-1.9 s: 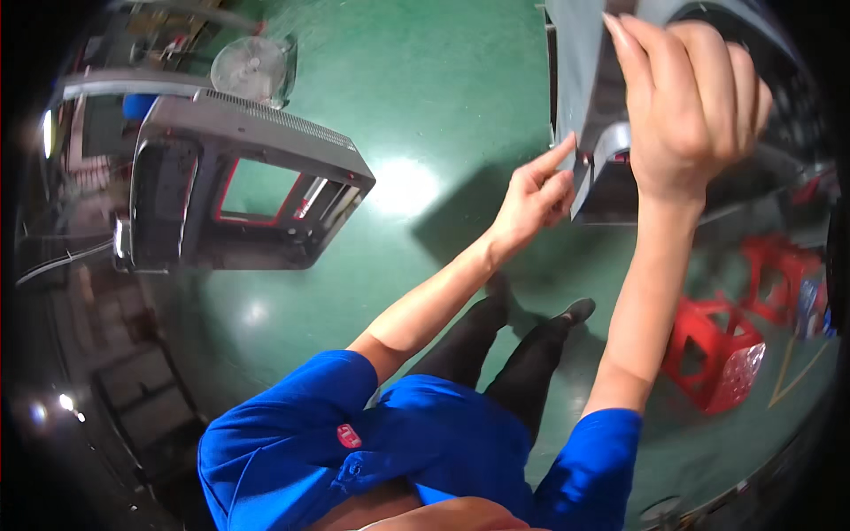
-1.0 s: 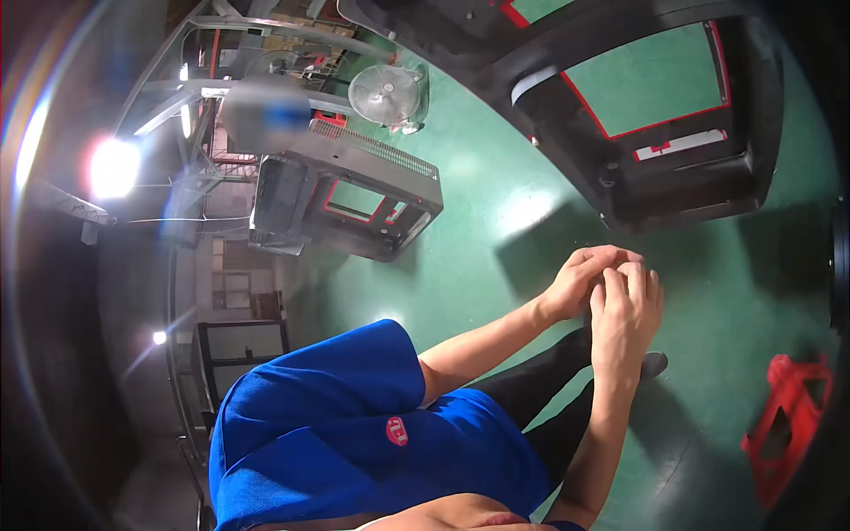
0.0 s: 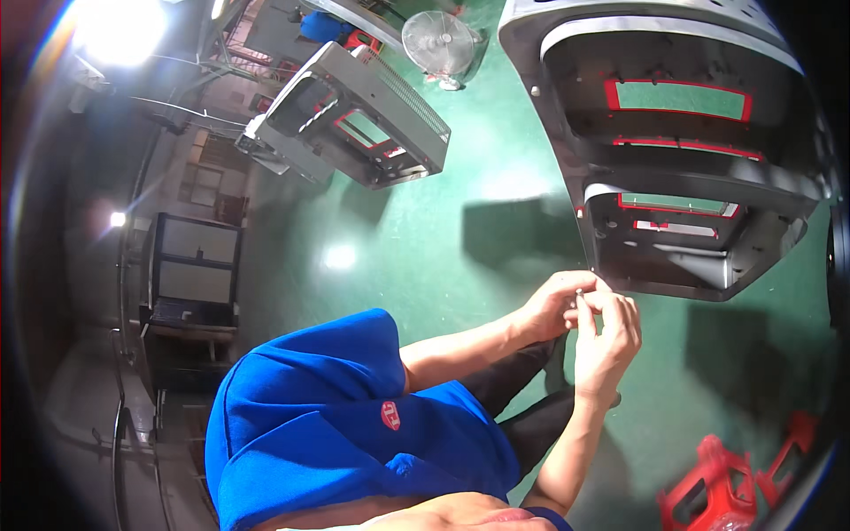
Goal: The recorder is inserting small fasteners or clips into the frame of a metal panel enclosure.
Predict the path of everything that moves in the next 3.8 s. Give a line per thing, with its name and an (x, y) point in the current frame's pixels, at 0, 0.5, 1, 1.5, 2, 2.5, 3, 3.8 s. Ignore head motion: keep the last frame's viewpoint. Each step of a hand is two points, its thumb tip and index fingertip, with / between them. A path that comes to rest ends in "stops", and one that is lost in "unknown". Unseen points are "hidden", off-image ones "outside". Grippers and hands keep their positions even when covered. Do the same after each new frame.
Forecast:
grey enclosure shell with red-edged openings: (671, 159) (641, 112) (638, 99) (673, 109) (700, 126) (689, 122) (689, 122) (652, 129)
handful of small metal fasteners: (572, 304) (522, 172) (544, 150) (584, 160) (615, 219) (631, 323) (671, 402) hidden
small metal fastener: (579, 292) (607, 111) (616, 73) (670, 86) hidden hidden hidden hidden
left hand: (588, 273)/(601, 290) (527, 139)/(535, 116) (548, 121)/(555, 99) (593, 133)/(601, 110) (623, 185)/(629, 152) (654, 290)/(660, 271) (694, 375)/(683, 396) (668, 295)/(669, 283)
right hand: (587, 301)/(594, 300) (611, 125)/(622, 120) (614, 86)/(625, 82) (674, 101)/(686, 97) (715, 133)/(729, 138) (725, 293)/(745, 296) (693, 412)/(697, 414) (751, 352)/(751, 351)

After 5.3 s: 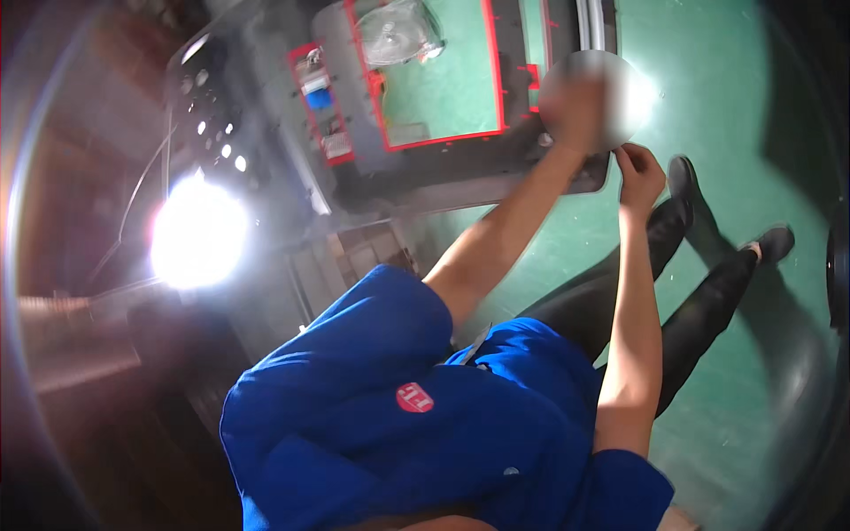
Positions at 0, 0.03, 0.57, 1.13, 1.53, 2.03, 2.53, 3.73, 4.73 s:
grey enclosure shell with red-edged openings: (379, 106) (381, 104) (388, 130) (366, 118) (381, 99) (404, 104) stops
left hand: (601, 78)/(606, 97) (601, 78)/(605, 98) (590, 83)/(596, 98) (608, 104)/(610, 105) (618, 106)/(619, 110) (718, 146)/(727, 142) unknown
right hand: (619, 147)/(621, 142) (618, 148)/(621, 143) (605, 134)/(613, 139) (648, 172)/(658, 180) (678, 182)/(682, 186) (728, 189)/(731, 186) unknown

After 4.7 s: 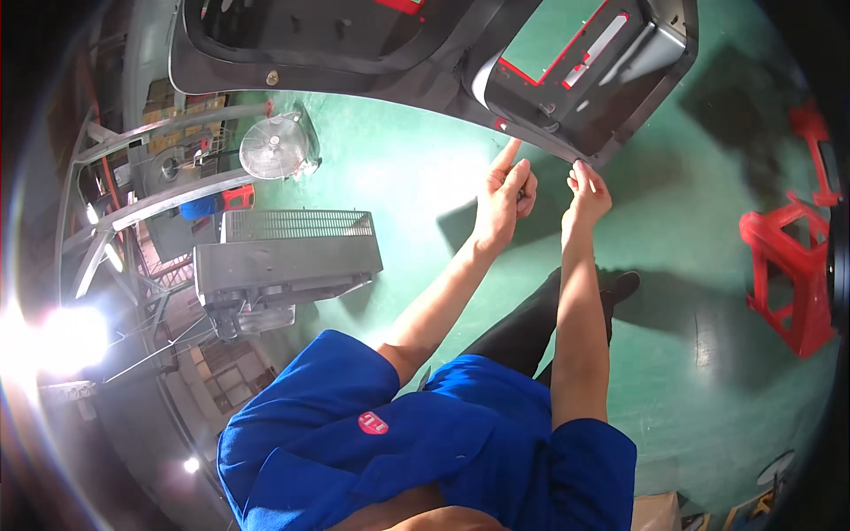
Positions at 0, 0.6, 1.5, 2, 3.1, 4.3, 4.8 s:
grey enclosure shell with red-edged openings: (478, 53) (479, 44) (479, 44) (479, 44) (487, 36) (500, 41) (606, 16)
handful of small metal fasteners: (521, 194) hidden hidden (715, 170) (571, 50) (583, 49) (740, 86)
small metal fastener: hidden hidden hidden (743, 14) outside hidden hidden
left hand: (526, 164)/(521, 132) (614, 188)/(623, 187) (727, 109)/(743, 123) (693, 126)/(702, 118) (531, 8)/(538, 10) (555, 21)/(547, 8) (727, 60)/(729, 54)
right hand: (578, 164)/(581, 165) (612, 214)/(615, 201) (757, 134)/(765, 128) unknown

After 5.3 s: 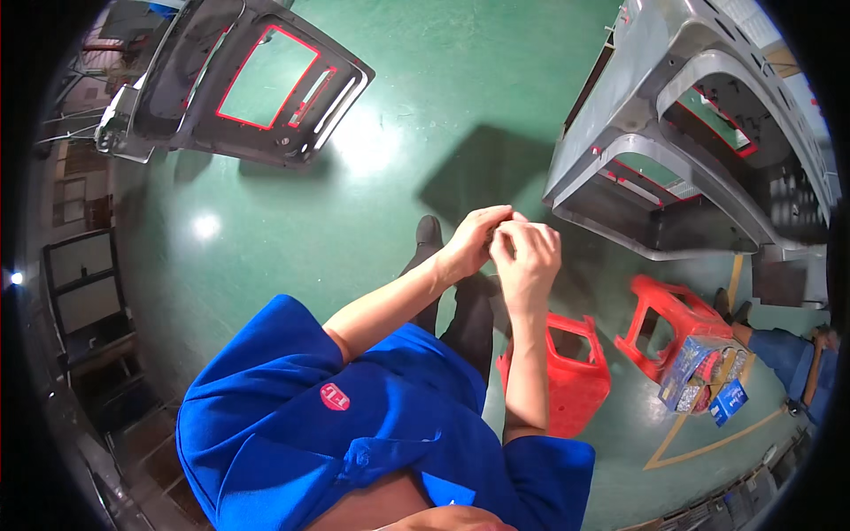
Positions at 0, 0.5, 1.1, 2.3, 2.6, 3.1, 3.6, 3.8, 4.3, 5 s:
grey enclosure shell with red-edged openings: (691, 146) (679, 150) (665, 146) (624, 103) (641, 117) (641, 117) (598, 117) (586, 107) (547, 94) (534, 88)
handful of small metal fasteners: hidden hidden hidden hidden (540, 214) (514, 214) (500, 187) (503, 184) (503, 185) (498, 200)
small metal fastener: hidden (634, 165) (680, 81) (669, 100) hidden hidden hidden hidden hidden hidden
left hand: (504, 207)/(518, 221) (566, 167)/(576, 149) (573, 183)/(588, 170) (581, 187)/(592, 175) (560, 186)/(566, 212) (536, 191)/(534, 212) (520, 188)/(507, 199) (522, 187)/(508, 193) (521, 192)/(508, 195) (515, 204)/(502, 208)
right hand: (502, 232)/(508, 232) (647, 182)/(652, 170) (692, 96)/(692, 77) (674, 108)/(683, 101) (560, 201)/(568, 191) (537, 222)/(541, 216) (531, 234)/(534, 230) (529, 223)/(532, 223) (537, 220)/(539, 226) (529, 227)/(535, 234)

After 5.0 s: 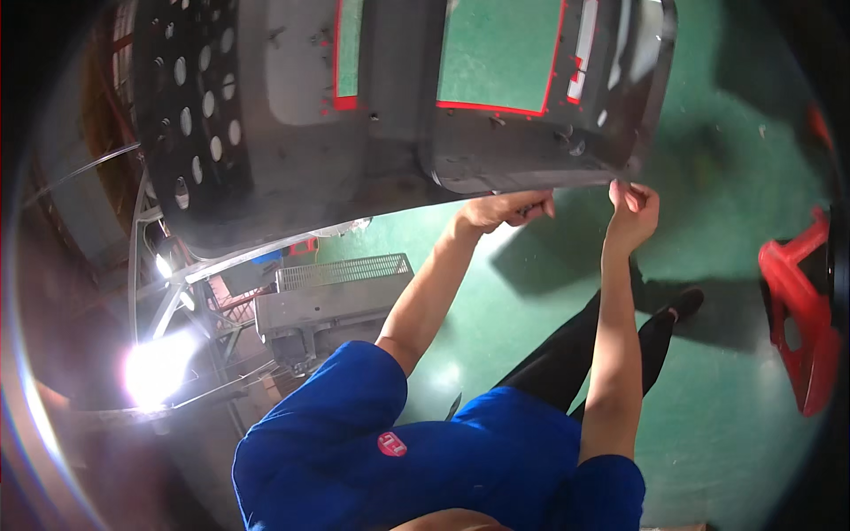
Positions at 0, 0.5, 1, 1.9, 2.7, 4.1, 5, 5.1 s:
grey enclosure shell with red-edged openings: (398, 106) (373, 100) (373, 107) (433, 58) (433, 22) (431, 39) (417, 135) (417, 135)
handful of small metal fasteners: (529, 210) (522, 190) (525, 184) hidden hidden hidden hidden hidden
small metal fastener: (616, 181) (611, 160) (610, 154) hidden hidden hidden hidden hidden
left hand: (547, 193)/(544, 211) (541, 167)/(543, 189) (544, 157)/(548, 183) (610, 212)/(620, 192) (478, 186)/(479, 175) (494, 190)/(492, 179) (548, 211)/(548, 197) (555, 203)/(558, 190)
right hand: (616, 185)/(629, 184) (615, 163)/(615, 159) (611, 155)/(617, 153) (594, 193)/(602, 182) (482, 44)/(475, 37) (394, 40)/(384, 30) (555, 218)/(546, 195) (562, 213)/(555, 190)

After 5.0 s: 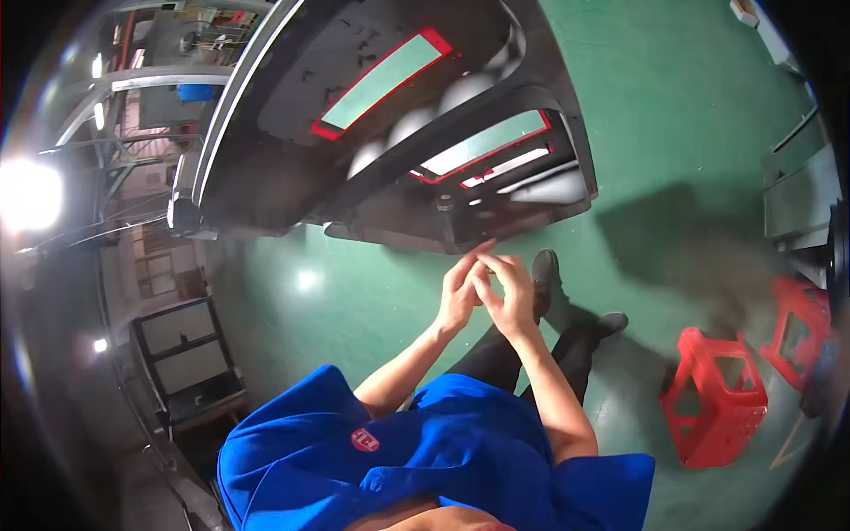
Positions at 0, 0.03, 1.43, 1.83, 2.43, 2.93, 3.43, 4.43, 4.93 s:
grey enclosure shell with red-edged openings: (412, 133) (412, 133) (390, 156) (389, 176) (408, 161) (422, 162) (422, 162) (474, 147) (448, 126)
small metal fastener: hidden hidden (565, 141) (565, 164) hidden hidden hidden hidden hidden
left hand: (475, 266)/(482, 248) (485, 264)/(494, 248) (550, 172)/(562, 148) (554, 197)/(564, 169) (539, 171)/(555, 153) (559, 187)/(589, 196) (406, 272)/(420, 259) (414, 202)/(410, 166) (389, 217)/(398, 190)
right hand: (477, 278)/(482, 258) (486, 280)/(493, 260) (572, 148)/(574, 145) (571, 172)/(575, 166) (560, 198)/(565, 182) (587, 222)/(585, 217) (441, 250)/(433, 239) (465, 155)/(480, 154) (419, 176)/(429, 169)

